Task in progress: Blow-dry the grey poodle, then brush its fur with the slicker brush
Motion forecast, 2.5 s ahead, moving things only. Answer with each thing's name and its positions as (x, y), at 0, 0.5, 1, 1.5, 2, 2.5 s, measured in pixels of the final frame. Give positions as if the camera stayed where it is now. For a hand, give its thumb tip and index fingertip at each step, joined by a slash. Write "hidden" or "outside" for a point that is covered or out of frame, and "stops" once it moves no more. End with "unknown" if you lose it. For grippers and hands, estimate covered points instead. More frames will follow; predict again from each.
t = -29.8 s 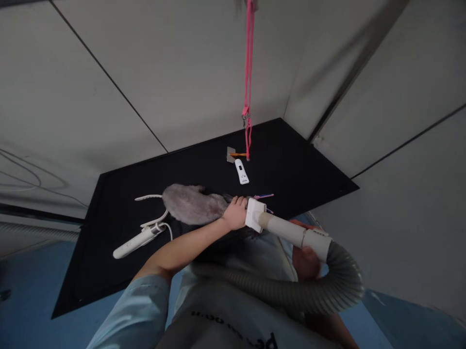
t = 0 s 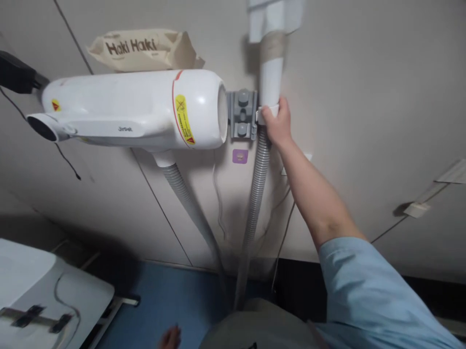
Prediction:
white dryer nozzle with grey hose: (272, 73) (269, 115) hidden hidden hidden hidden
right hand: (268, 104)/(271, 97) (256, 162)/(270, 147) outside unknown

